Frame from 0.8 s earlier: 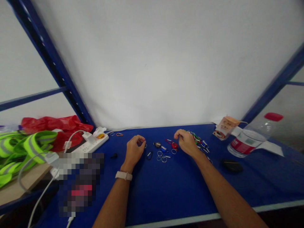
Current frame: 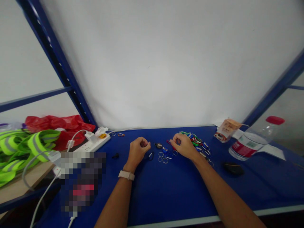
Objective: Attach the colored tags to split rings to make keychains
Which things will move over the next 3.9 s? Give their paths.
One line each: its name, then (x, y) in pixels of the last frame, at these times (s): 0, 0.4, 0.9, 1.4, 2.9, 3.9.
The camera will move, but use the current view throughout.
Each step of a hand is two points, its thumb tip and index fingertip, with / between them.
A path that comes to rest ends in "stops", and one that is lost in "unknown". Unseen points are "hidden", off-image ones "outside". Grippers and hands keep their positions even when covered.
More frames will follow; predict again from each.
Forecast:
blue carabiner clip: (169, 158) (169, 158) (168, 157) (163, 148) (158, 147) (157, 147)
left hand: (149, 143)/(147, 144) (144, 139)/(142, 144) (151, 144)/(149, 147) (156, 146)/(156, 147) (156, 147)/(156, 149) (157, 146)/(156, 151)
right hand: (171, 140)/(175, 144) (166, 147)/(166, 149) (169, 159)/(171, 158) (165, 149)/(166, 151) (162, 149)/(157, 142) (160, 150)/(161, 151)

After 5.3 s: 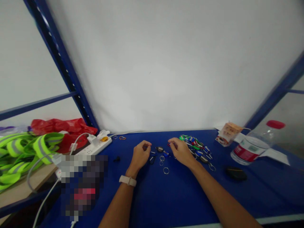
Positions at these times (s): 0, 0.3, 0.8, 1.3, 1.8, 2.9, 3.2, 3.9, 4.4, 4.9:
red key tag: hidden (176, 151) (176, 150) (177, 148) (173, 143) (160, 146) (161, 146) (157, 145) (157, 146) (151, 140)
red carabiner clip: (171, 146) (171, 146) (171, 146) (171, 146) (168, 143) (165, 149) (164, 151) (163, 150) (161, 149) (172, 139)
silver split ring: hidden (176, 156) (176, 156) (177, 156) hidden hidden hidden hidden hidden (160, 142)
left hand: (150, 146)/(152, 146) (152, 149)/(155, 148) (149, 147)/(153, 147) (149, 148)/(152, 148) (154, 146)/(156, 144) (162, 150)/(162, 142) (162, 149)/(162, 143) (159, 150)/(159, 143) (160, 149)/(159, 141) (155, 142)/(153, 137)
right hand: (171, 143)/(167, 143) (181, 138)/(177, 138) (176, 144)/(180, 146) (176, 150)/(177, 147) (171, 144)/(171, 142) (164, 147)/(162, 141) (165, 146)/(162, 141) (162, 148)/(161, 143) (163, 148)/(160, 149) (174, 138)/(171, 143)

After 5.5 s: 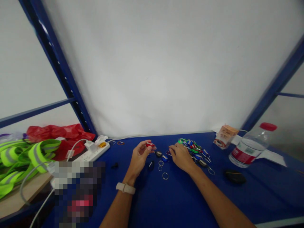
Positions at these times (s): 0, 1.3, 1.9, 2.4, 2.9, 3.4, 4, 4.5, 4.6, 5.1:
red key tag: (149, 144) (156, 155) (154, 154) (155, 156) (141, 146) (146, 148) (148, 150) stops
silver split ring: (154, 148) (161, 150) (161, 153) (161, 153) (160, 163) stops
left hand: (152, 147)/(152, 142) (162, 156)/(162, 154) (160, 153)/(159, 153) (162, 157)/(161, 158) (147, 148)/(144, 142) (150, 150)/(146, 142) (149, 152)/(148, 145) (142, 146)/(143, 146) (143, 146)/(144, 147) (147, 149)/(147, 149)
right hand: (170, 149)/(168, 150) (163, 149)/(160, 154) (164, 150)/(164, 152) (160, 151)/(163, 155) (161, 162)/(161, 163) (165, 154)/(163, 156) (167, 149)/(166, 153) (167, 148)/(166, 152) (167, 148)/(167, 149) (169, 150)/(167, 145)

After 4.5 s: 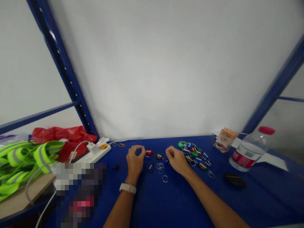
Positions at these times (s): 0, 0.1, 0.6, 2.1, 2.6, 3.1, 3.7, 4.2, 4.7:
right hand: (167, 151)/(167, 154) (168, 150)/(167, 152) (169, 152)/(168, 147) (170, 150)/(169, 146) stops

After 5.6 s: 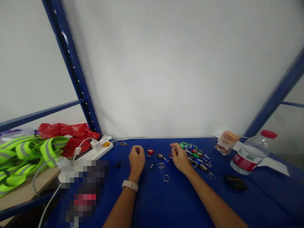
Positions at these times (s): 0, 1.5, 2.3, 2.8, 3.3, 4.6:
right hand: (173, 148)/(170, 146) (173, 148)/(170, 146) (171, 149)/(169, 147) (170, 150)/(169, 146) (171, 149)/(169, 147) (192, 144)/(189, 142)

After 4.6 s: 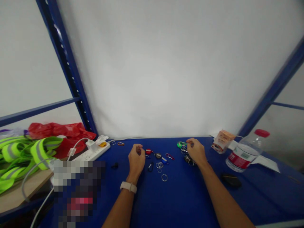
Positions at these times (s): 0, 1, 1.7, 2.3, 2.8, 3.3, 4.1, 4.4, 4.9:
left hand: (142, 149)/(143, 147) (143, 149)/(143, 147) (142, 148)/(143, 146) (138, 146)/(140, 144) (140, 147)/(141, 145) (140, 147)/(141, 145) (134, 145)/(132, 154) (137, 149)/(133, 156) (142, 147)/(139, 154)
right hand: (190, 143)/(187, 142) (174, 149)/(171, 148) (172, 148)/(168, 146) (171, 148)/(168, 145) (166, 152)/(162, 152) (174, 145)/(171, 146) (180, 140)/(185, 150) (191, 138)/(190, 144) (183, 148)/(184, 147)

